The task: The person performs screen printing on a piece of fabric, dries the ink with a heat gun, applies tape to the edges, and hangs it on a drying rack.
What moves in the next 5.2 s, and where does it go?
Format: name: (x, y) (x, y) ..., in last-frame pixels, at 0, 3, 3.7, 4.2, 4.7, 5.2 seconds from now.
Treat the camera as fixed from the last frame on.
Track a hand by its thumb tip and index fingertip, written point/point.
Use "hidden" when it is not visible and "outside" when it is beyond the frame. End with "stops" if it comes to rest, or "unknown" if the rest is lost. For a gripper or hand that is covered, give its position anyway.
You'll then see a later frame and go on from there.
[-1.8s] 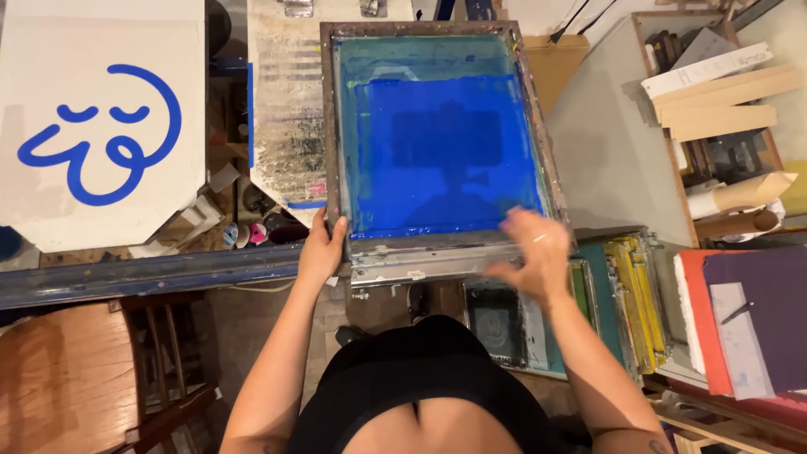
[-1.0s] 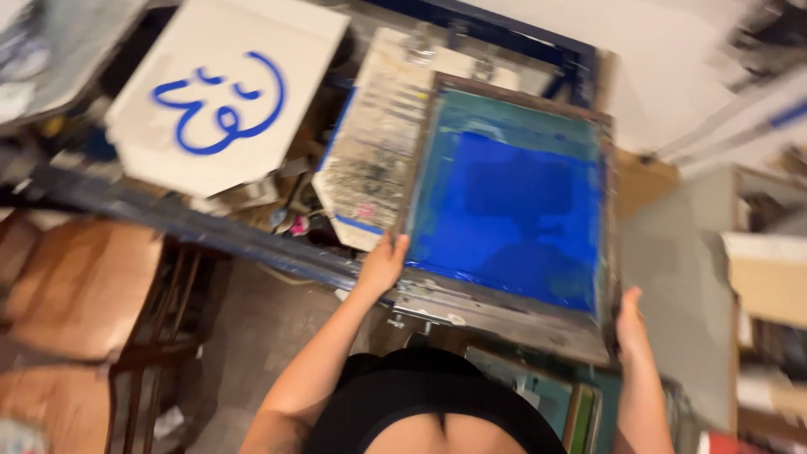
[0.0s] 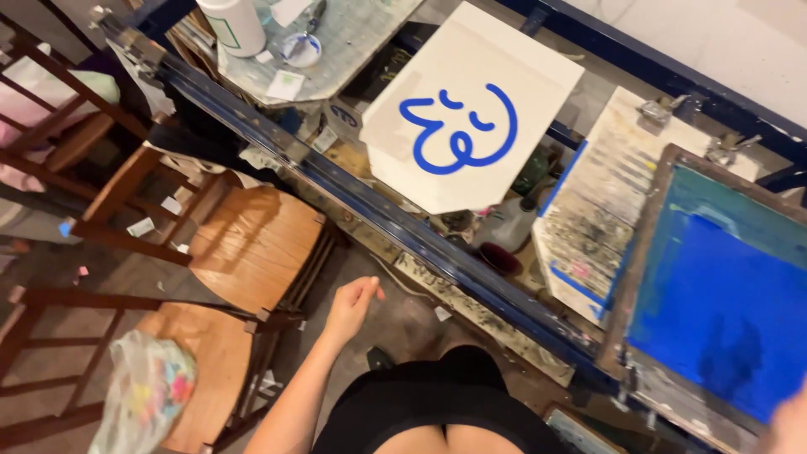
left hand: (376, 278)/(381, 302) (294, 136)/(293, 138) (353, 172)/(345, 177) (358, 178)/(351, 182) (362, 171)/(355, 176) (361, 175)/(355, 177)

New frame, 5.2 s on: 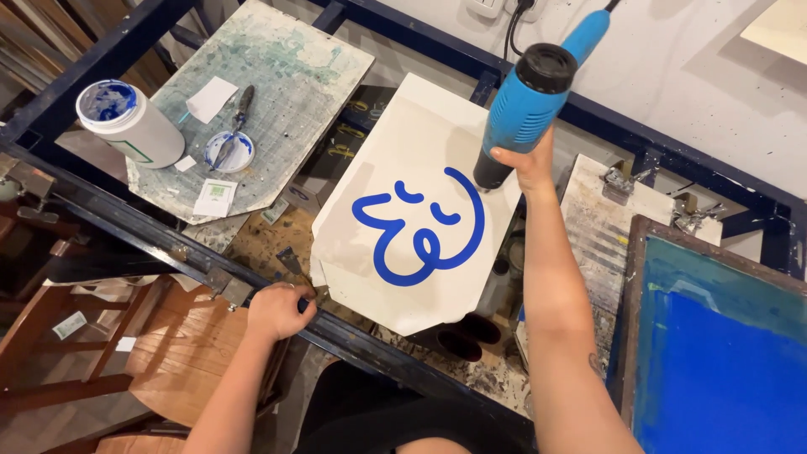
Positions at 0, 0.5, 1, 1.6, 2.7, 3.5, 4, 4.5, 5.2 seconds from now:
blue heat gun: (530, 105) (546, 140) (556, 172) (564, 195) (502, 205) (483, 202) (470, 216) (445, 236) (452, 228)
right hand: (478, 148)/(526, 94) (495, 177)/(542, 126) (506, 201)/(550, 156) (506, 222)/(557, 179) (455, 246)/(488, 193) (438, 247)/(472, 189) (426, 265)/(448, 210) (414, 286)/(430, 217) (420, 282)/(433, 223)

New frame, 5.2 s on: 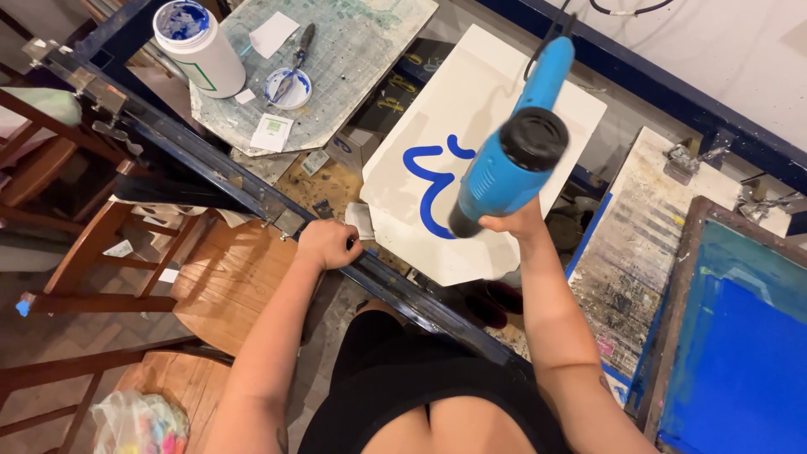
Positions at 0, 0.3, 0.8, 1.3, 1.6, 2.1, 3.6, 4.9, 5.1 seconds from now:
blue heat gun: (511, 168) (494, 156) (490, 137) (509, 125) (506, 127) (495, 129) (462, 74) (525, 65) (542, 72)
right hand: (469, 220)/(491, 160) (452, 211)/(477, 152) (441, 180)/(480, 125) (451, 168)/(496, 118) (449, 175)/(493, 122) (451, 167)/(500, 114) (420, 127)/(469, 66) (473, 111)/(543, 55) (485, 112)/(553, 59)

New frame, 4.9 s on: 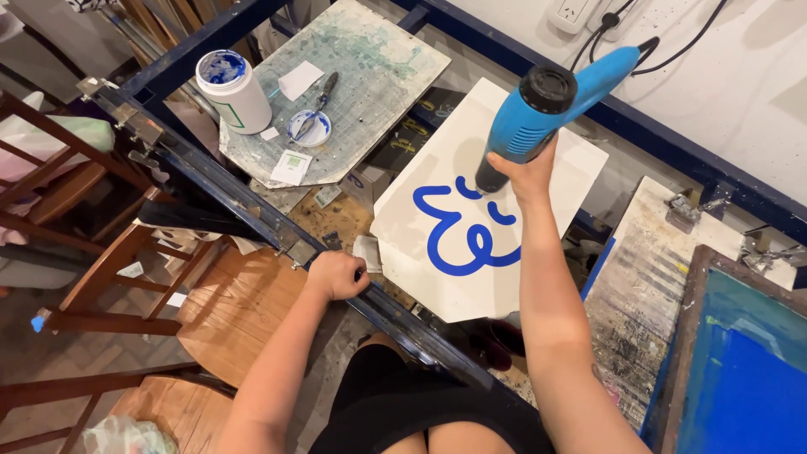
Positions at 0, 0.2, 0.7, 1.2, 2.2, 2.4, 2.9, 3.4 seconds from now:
blue heat gun: (530, 117) (545, 124) (594, 143) (607, 153) (524, 130) (540, 144) (563, 196) (611, 139)
right hand: (481, 156)/(546, 110) (492, 157)/(555, 114) (532, 172)/(596, 131) (540, 182)/(606, 142) (469, 177)/(522, 122) (486, 183)/(545, 132) (511, 239)/(553, 185) (555, 170)/(626, 127)

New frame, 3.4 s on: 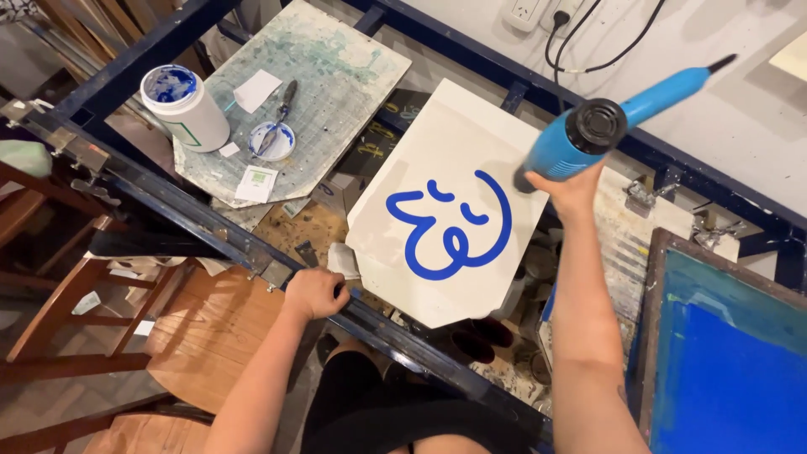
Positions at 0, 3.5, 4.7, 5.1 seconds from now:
left hand: (347, 291)/(335, 291) (488, 409)/(493, 411) outside unknown
right hand: (525, 174)/(588, 129) outside unknown

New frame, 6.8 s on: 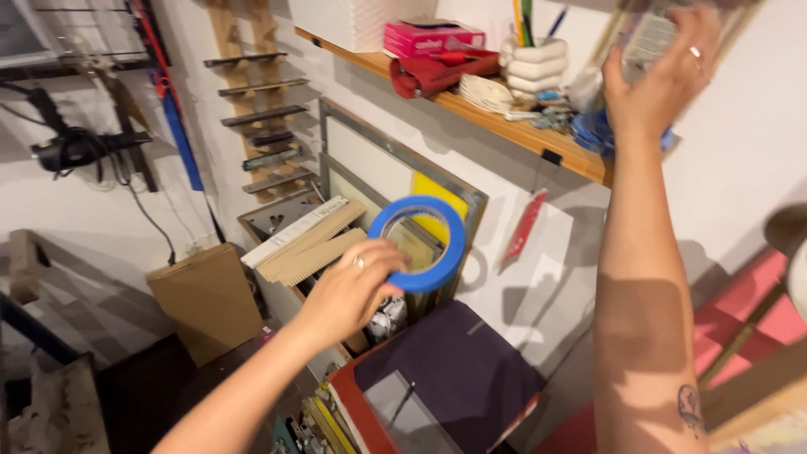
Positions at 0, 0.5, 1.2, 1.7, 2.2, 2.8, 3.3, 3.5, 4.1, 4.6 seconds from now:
blue painter's tape roll: (417, 243) (321, 287) outside hidden hidden hidden hidden hidden hidden hidden
blue ballpoint pen: (555, 26) (555, 38) (309, 321) outside outside hidden hidden hidden hidden hidden
left hand: (404, 298)/(407, 267) (323, 338)/(320, 312) outside unknown
right hand: (612, 54)/(661, 19) (562, 42)/(566, 28) (304, 302)/(293, 295) outside outside unknown

